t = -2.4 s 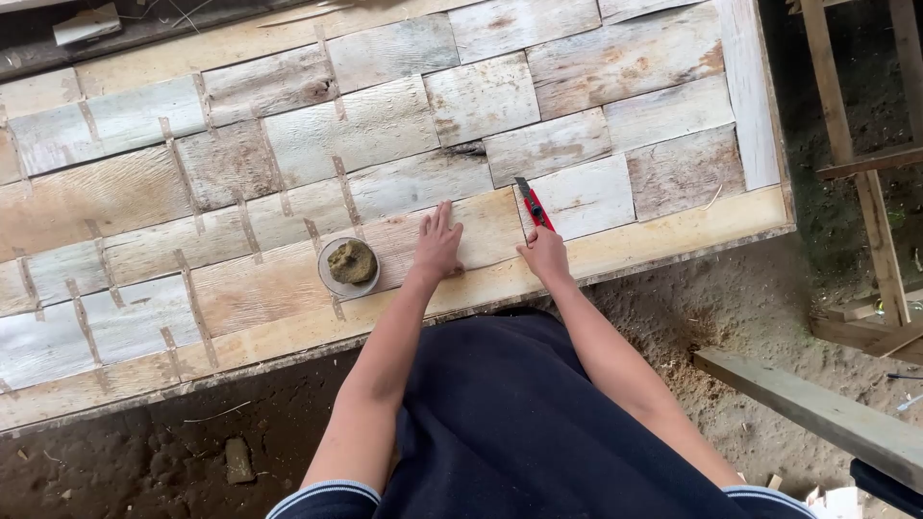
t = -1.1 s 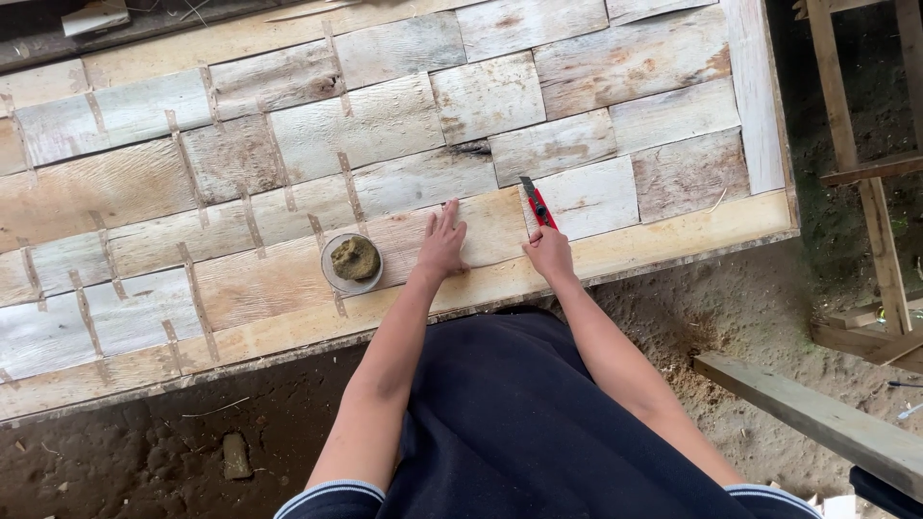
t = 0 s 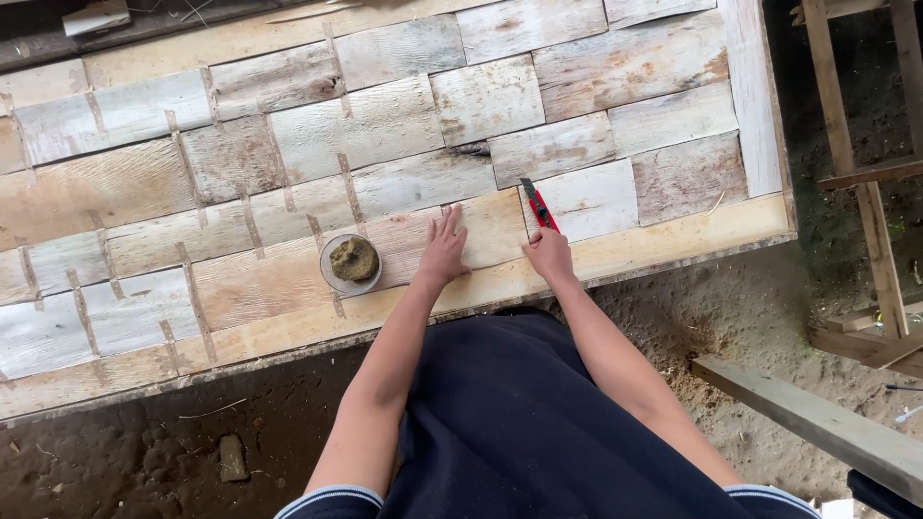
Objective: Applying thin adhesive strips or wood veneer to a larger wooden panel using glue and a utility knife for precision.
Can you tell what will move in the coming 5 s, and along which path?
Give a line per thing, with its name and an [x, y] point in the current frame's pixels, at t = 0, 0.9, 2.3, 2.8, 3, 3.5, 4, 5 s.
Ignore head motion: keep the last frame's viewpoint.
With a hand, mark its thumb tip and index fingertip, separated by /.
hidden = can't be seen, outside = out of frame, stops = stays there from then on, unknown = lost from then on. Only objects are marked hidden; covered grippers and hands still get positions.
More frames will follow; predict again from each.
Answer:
red utility knife: [541, 209] [542, 210] [690, 181] stops
small roll of brown tape: hidden hidden hidden hidden hidden hidden [500, 248] [393, 270]
left hand: [470, 275]/[463, 236] [462, 272]/[459, 250] [522, 247]/[523, 220] [524, 250]/[525, 223] [526, 249]/[525, 224] [525, 250]/[524, 223] [510, 245]/[503, 240] [410, 285]/[384, 257]
right hand: [523, 249]/[528, 246] [540, 236]/[553, 223] [632, 193]/[635, 188] [631, 193]/[633, 187] [631, 193]/[633, 188] [629, 194]/[632, 190] [600, 183]/[601, 182] [399, 283]/[398, 258]

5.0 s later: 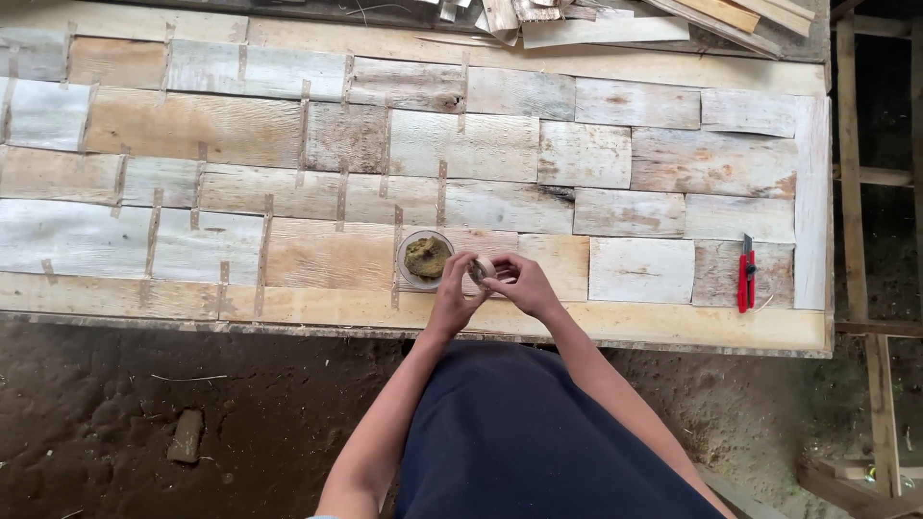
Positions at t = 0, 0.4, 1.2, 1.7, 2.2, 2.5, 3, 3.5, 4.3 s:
small roll of brown tape: [480, 270] [469, 265] [448, 256] [440, 261] [446, 260] [450, 259] [451, 261] [453, 264] [455, 268]
strip of brown perforated tape: hidden hidden hidden [461, 245] [473, 239] [485, 234] [483, 234] [471, 243] [489, 234]
left hand: [490, 288]/[476, 255] [478, 281]/[469, 245] [470, 273]/[456, 232] [455, 258]/[457, 250] [461, 264]/[464, 252] [466, 255]/[468, 255] [464, 252]/[470, 257] [465, 249]/[477, 238] [470, 269]/[469, 274]
right hand: [483, 282]/[486, 261] [467, 278]/[478, 250] [463, 256]/[470, 252] [467, 236]/[476, 221] [471, 236]/[487, 214] [485, 228]/[508, 204] [516, 216]/[527, 209] [465, 242]/[468, 247] [501, 216]/[496, 212]

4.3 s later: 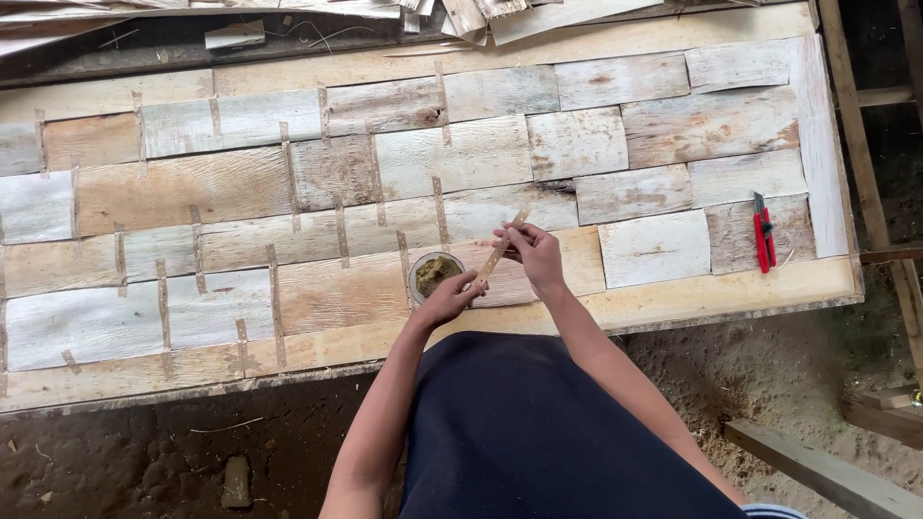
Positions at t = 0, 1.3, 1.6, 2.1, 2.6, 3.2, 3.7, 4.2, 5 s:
small roll of brown tape: [472, 288] [468, 285] [468, 285] [465, 285] hidden hidden hidden hidden [383, 276]
strip of brown perforated tape: [499, 248] [500, 245] [517, 249] [511, 251] [482, 240] [493, 235] [496, 231] [495, 244] [571, 247]
left hand: [487, 287]/[486, 292] [482, 280]/[487, 266] [481, 285]/[487, 280] [475, 282]/[483, 275] [483, 266]/[488, 257] [482, 267]/[484, 271] [482, 267]/[483, 267] [480, 263]/[486, 262] [395, 278]/[379, 263]
right hand: [508, 229]/[503, 225] [494, 243]/[496, 238] [544, 218]/[535, 214] [554, 218]/[545, 213] [480, 264]/[486, 262] [480, 265]/[485, 254] [483, 266]/[487, 251] [479, 266]/[487, 252] [554, 249]/[560, 243]

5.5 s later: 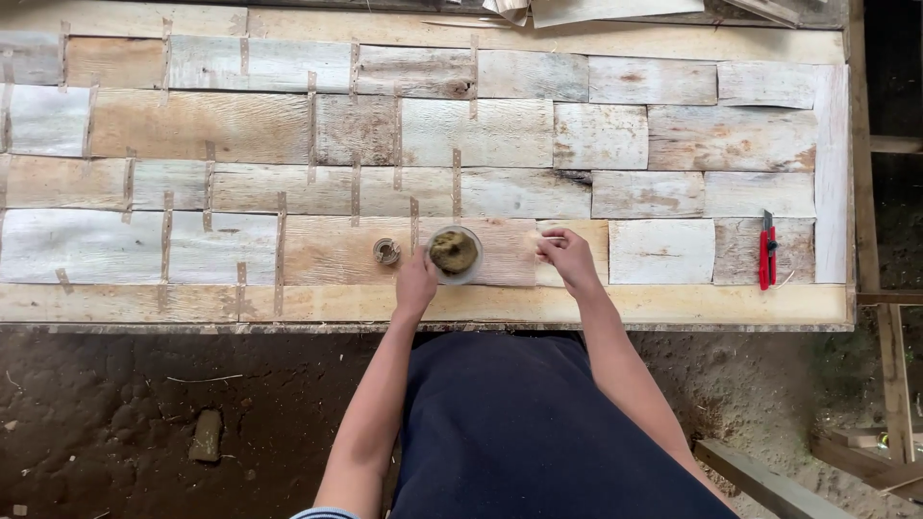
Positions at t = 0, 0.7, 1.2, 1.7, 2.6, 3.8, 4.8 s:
round plastic cup with sponge: [453, 254] [471, 268] [460, 247] stops
strip of brown perforated tape: [545, 239] [471, 264] [466, 255] [460, 256] [460, 256] [495, 267] [568, 208]
left hand: [430, 261]/[430, 253] [452, 274]/[445, 257] [466, 275]/[475, 260] [484, 296]/[483, 257] [493, 306]/[489, 259] [487, 293]/[479, 253] [462, 264]/[462, 267]
right hand: [538, 242]/[542, 235] [481, 265]/[483, 258] [487, 268]/[487, 263] [492, 261]/[489, 265] [495, 267]/[489, 278] [509, 269]/[510, 270] [579, 212]/[573, 217]

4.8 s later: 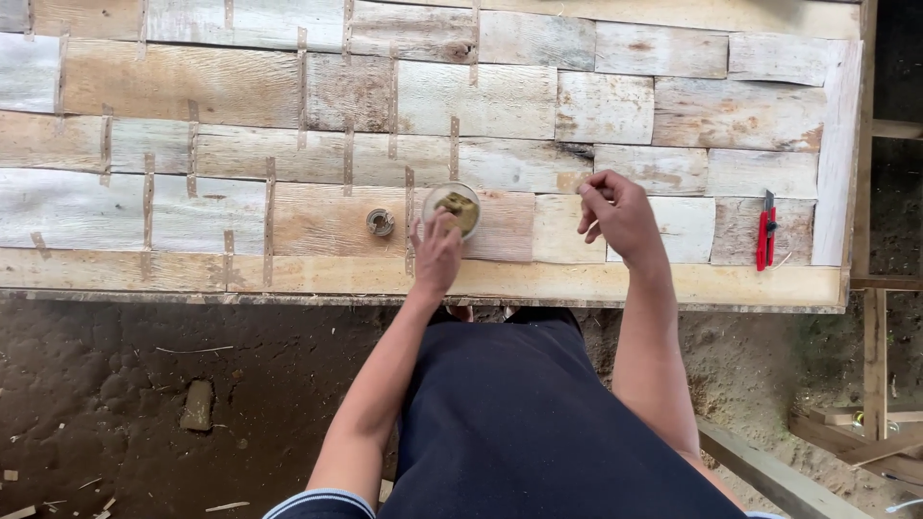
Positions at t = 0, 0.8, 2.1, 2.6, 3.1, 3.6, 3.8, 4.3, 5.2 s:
strip of brown perforated tape: [573, 183] [533, 217] [531, 206] [534, 210] [542, 212] [533, 234] stops
left hand: [459, 240]/[459, 243] [524, 220]/[530, 214] [504, 224]/[511, 186] [504, 231]/[515, 201] [518, 272]/[514, 233] [529, 288]/[512, 260] [527, 285]/[505, 261] [527, 282]/[511, 272] [529, 283]/[518, 273]
right hand: [583, 188]/[577, 193] [542, 201]/[537, 222] [544, 205]/[541, 200] [552, 206]/[549, 201] [570, 172]/[569, 169] [539, 190]/[539, 186] [533, 190]/[534, 186] [531, 187]/[531, 182] [533, 184]/[533, 179]

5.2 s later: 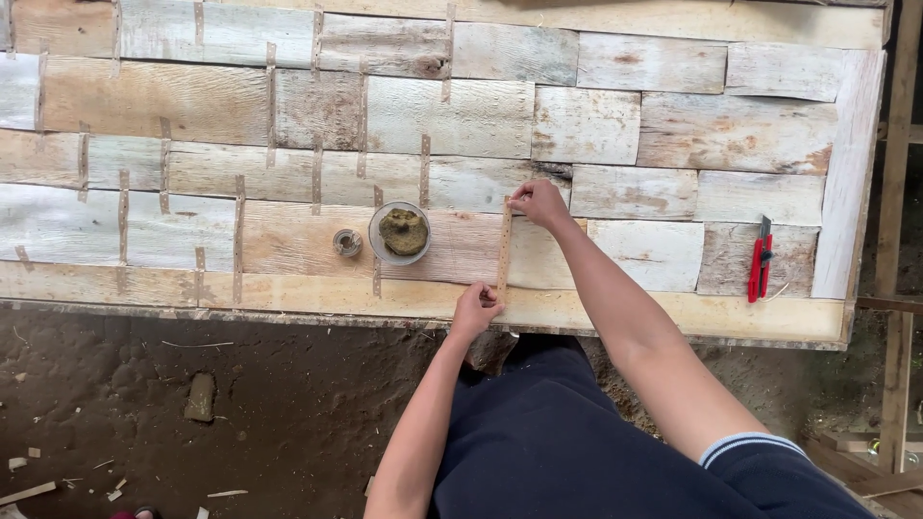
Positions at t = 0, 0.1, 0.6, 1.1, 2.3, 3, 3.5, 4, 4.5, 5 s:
left hand: [503, 308]/[492, 298] [503, 308]/[492, 298] [504, 308]/[493, 299] [504, 309]/[493, 299] [505, 307]/[493, 300] [490, 298]/[491, 294] [490, 297]/[491, 293] [477, 272]/[482, 264] [487, 246]/[492, 233] [479, 247]/[506, 202]
right hand: [510, 206]/[511, 200] [510, 207]/[511, 201] [508, 208]/[510, 201] [509, 206]/[511, 200] [510, 198]/[520, 198] [499, 303]/[500, 301] stops

